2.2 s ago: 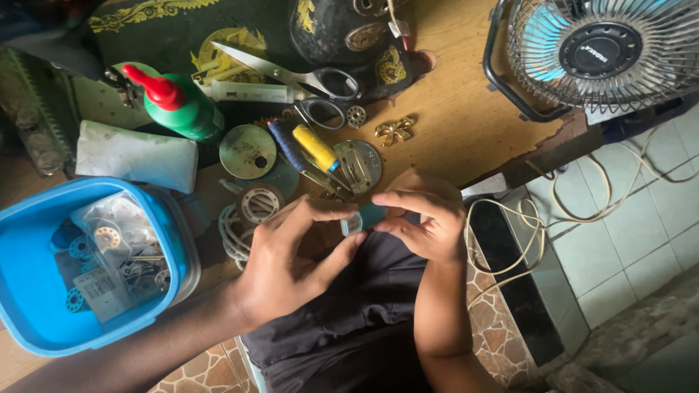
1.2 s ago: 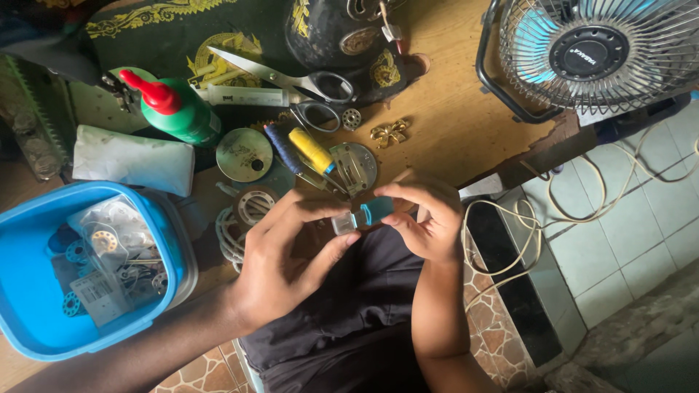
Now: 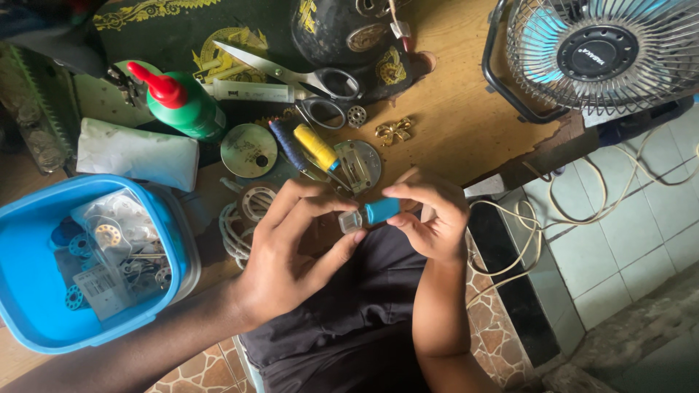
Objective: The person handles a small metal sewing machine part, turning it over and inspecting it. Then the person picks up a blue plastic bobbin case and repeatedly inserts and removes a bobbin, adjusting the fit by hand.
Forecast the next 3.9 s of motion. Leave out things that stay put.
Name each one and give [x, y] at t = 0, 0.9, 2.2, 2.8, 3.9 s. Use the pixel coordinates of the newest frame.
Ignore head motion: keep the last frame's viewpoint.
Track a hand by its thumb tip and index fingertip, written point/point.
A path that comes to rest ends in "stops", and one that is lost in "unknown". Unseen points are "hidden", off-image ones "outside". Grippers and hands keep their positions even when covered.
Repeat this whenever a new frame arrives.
left hand: [355, 238]/[347, 205] [354, 240]/[347, 212] [355, 236]/[355, 206] [352, 232]/[363, 207] [354, 231]/[357, 208]
right hand: [387, 218]/[392, 188] [373, 224]/[379, 192] [376, 222]/[387, 212] [377, 221]/[384, 201] [384, 210]/[392, 197]

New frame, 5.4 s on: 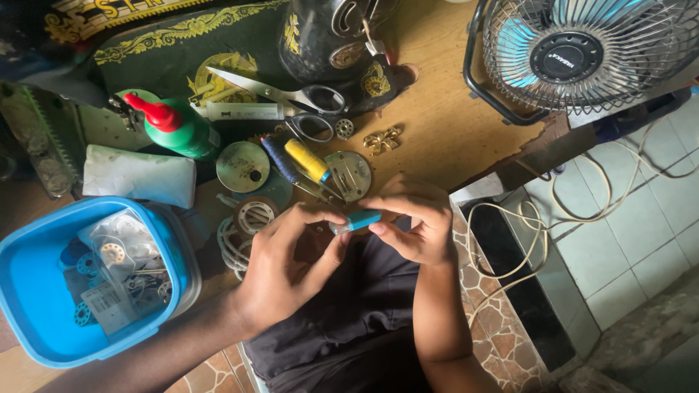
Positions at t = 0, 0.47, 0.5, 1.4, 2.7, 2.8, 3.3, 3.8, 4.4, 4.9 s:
right hand: [369, 221]/[368, 199] [372, 221]/[368, 199] [372, 221]/[368, 200] [371, 228]/[372, 202] [373, 236]/[373, 208] stops

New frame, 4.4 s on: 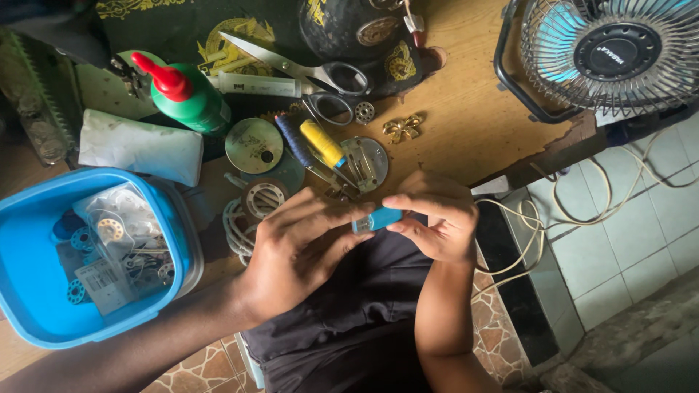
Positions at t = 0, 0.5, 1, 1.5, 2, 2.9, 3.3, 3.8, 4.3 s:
right hand: [385, 227]/[390, 197] [385, 226]/[390, 196] [392, 215]/[400, 187] [386, 221]/[393, 193] [388, 218]/[394, 187] [387, 225]/[392, 195] [392, 225]/[396, 195] [401, 222]/[403, 192] [397, 227]/[398, 198]

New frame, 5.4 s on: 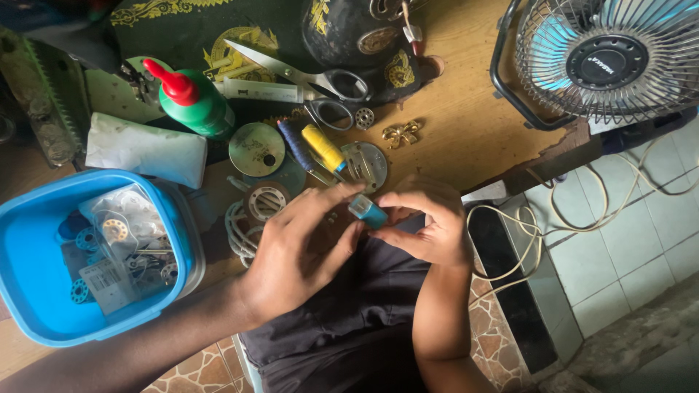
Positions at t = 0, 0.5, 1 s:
small clear plastic cap: [359, 205] [360, 211] [357, 219]

